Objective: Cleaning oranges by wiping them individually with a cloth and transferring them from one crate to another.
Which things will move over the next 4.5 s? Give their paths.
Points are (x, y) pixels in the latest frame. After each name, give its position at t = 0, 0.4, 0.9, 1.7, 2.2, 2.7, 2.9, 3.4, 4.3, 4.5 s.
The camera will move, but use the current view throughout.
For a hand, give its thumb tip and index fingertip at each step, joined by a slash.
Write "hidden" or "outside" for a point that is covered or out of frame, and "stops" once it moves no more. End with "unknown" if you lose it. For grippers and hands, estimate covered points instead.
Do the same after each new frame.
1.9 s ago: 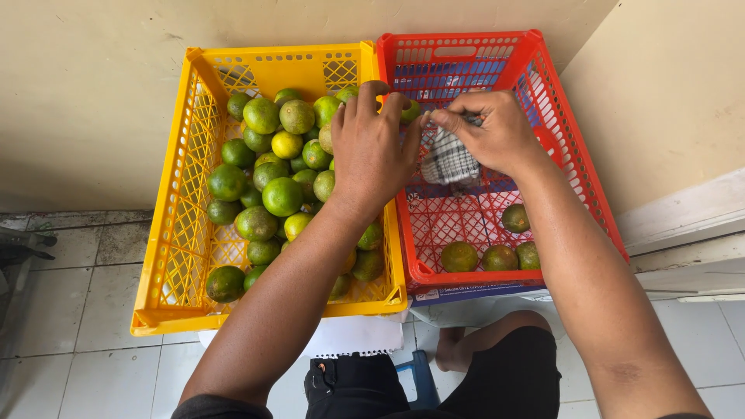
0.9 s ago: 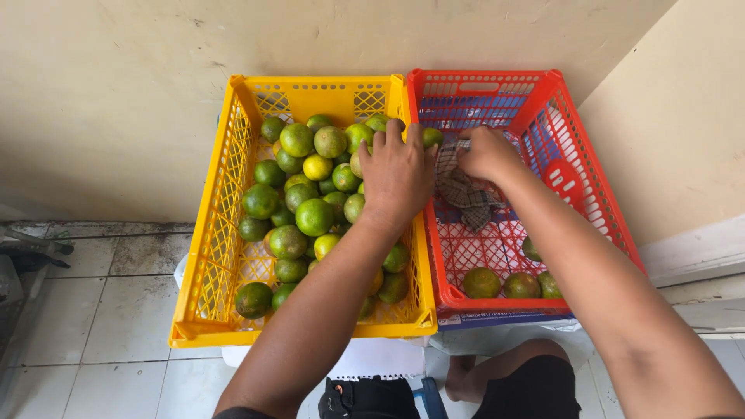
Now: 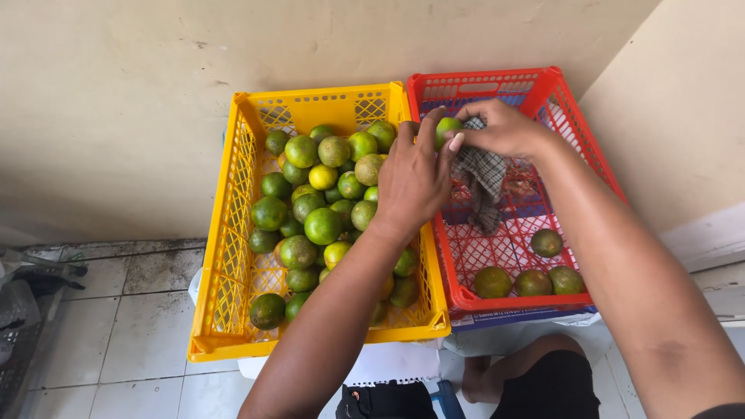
checkered cloth: (482, 175) (490, 186) (473, 150) (457, 158) (457, 181) (469, 175) stops
left hand: (456, 138)/(440, 112) (461, 138)/(449, 113) (437, 127)/(424, 114) (434, 128)/(434, 110) (423, 126)/(419, 116) (436, 133)/(440, 109) (433, 130)/(441, 107) (417, 129)/(434, 121) (429, 129)/(441, 119) (434, 129)/(450, 116)
right hand: (446, 135)/(449, 130) (478, 139)/(451, 117) (492, 131)/(463, 106) (452, 137)/(445, 113) (452, 143)/(444, 100) (470, 131)/(458, 97) (484, 121)/(461, 105) (471, 129)/(458, 108) (472, 130)/(463, 105) (456, 144)/(456, 104)

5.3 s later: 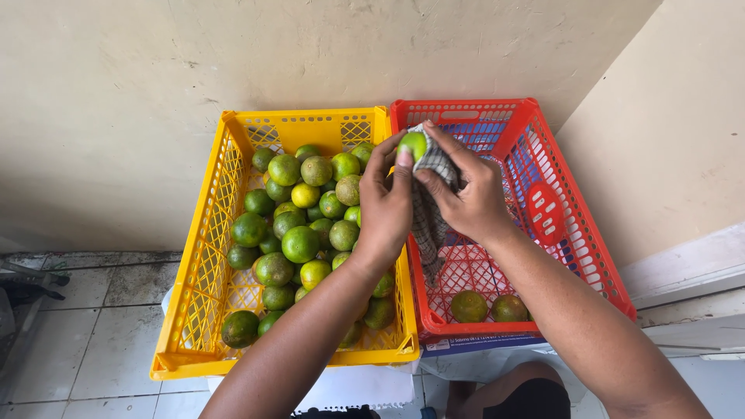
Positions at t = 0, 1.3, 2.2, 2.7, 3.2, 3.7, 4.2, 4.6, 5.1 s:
green orange: (413, 149) (428, 155) (424, 159) (434, 160) (431, 165) (432, 159) (422, 152) stops
left hand: (402, 152)/(404, 130) (416, 157)/(425, 126) (412, 158)/(404, 128) (420, 157)/(420, 130) (431, 171)/(440, 137) (437, 168)/(425, 142) (421, 156)/(408, 135) (411, 147)/(428, 145) (411, 155)/(413, 143)
right hand: (420, 165)/(423, 122) (449, 153)/(434, 126) (444, 152)/(429, 130) (449, 149)/(435, 124) (459, 149)/(435, 122) (454, 148)/(433, 124) (449, 152)/(430, 129) (428, 170)/(427, 130) (444, 159)/(431, 129)

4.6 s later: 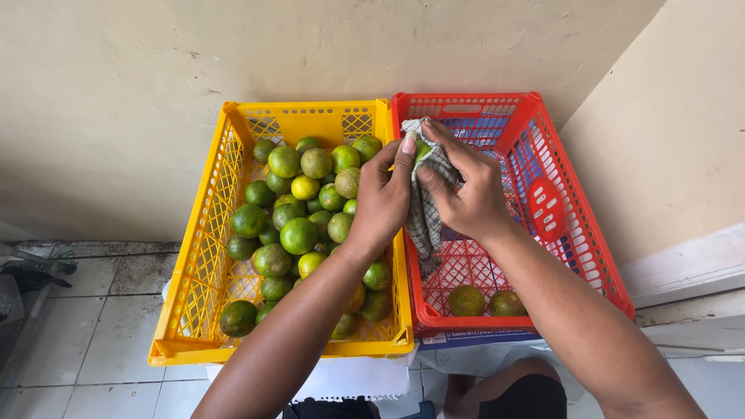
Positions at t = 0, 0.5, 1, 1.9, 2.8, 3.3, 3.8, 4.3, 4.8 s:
left hand: (407, 139)/(425, 138) (408, 147)/(410, 136) (412, 144)/(409, 140) (415, 147)/(414, 130) (415, 151)/(424, 123) (406, 146)/(412, 148) (411, 153)/(408, 134) (401, 151)/(407, 135) (418, 150)/(419, 124)
right hand: (423, 162)/(423, 122) (439, 151)/(427, 121) (448, 146)/(428, 137) (435, 149)/(423, 131) (436, 150)/(425, 127) (428, 153)/(423, 129) (444, 143)/(434, 124) (449, 138)/(433, 123) (450, 136)/(433, 125)

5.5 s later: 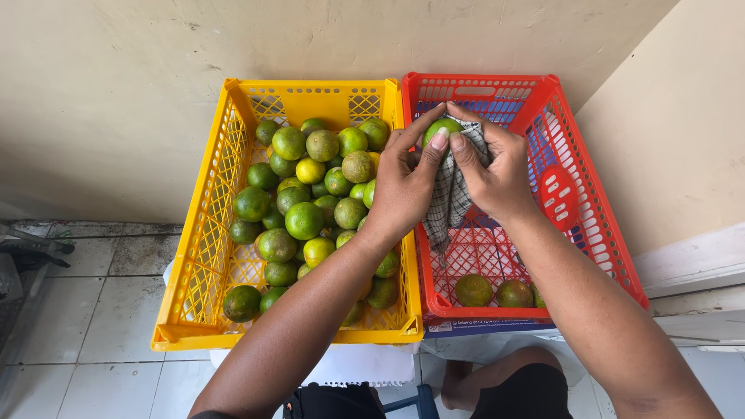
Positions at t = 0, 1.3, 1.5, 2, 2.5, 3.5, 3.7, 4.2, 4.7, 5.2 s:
left hand: (438, 134)/(439, 104) (423, 123)/(423, 121) (430, 126)/(432, 120) (439, 134)/(438, 116) (418, 126)/(428, 127) (431, 131)/(431, 124) (428, 129)/(437, 122) (423, 128)/(435, 122) (432, 131)/(435, 114) (429, 128)/(437, 114)
right hand: (457, 136)/(446, 113) (442, 147)/(447, 106) (460, 128)/(448, 112) (458, 129)/(446, 112) (437, 141)/(436, 107) (439, 142)/(438, 111) (442, 135)/(439, 110) (456, 130)/(442, 110) (446, 138)/(443, 106) (442, 147)/(445, 109)

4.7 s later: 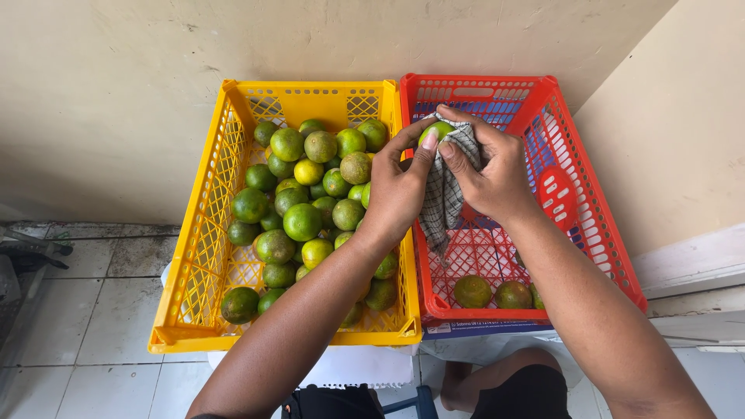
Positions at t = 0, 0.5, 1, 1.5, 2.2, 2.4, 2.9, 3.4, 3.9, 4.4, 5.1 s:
green orange: (436, 137) (442, 137) (440, 140) (434, 138) (437, 136) (438, 139) (436, 142) (435, 144) (432, 140) (437, 135) (381, 124)
checkered cloth: (443, 186) (442, 189) (446, 187) (445, 187) (442, 190) (449, 188) (449, 190) (449, 190) (445, 187) (448, 190) (468, 181)
left hand: (431, 133)/(435, 115) (428, 130)/(436, 115) (422, 129)/(435, 113) (423, 130)/(425, 122) (429, 125)/(442, 116) (423, 129)/(431, 117) (415, 125)/(436, 134) (411, 122)/(438, 137) (437, 129)/(438, 109) (423, 129)/(429, 113) (373, 126)/(373, 95)
right hand: (445, 139)/(442, 107) (441, 149)/(444, 110) (458, 133)/(447, 111) (454, 137)/(443, 112) (442, 144)/(437, 107) (457, 131)/(443, 108) (455, 133)/(442, 113) (455, 131)/(440, 114) (456, 131)/(442, 112) (462, 137)/(440, 104) (492, 117)/(471, 105)

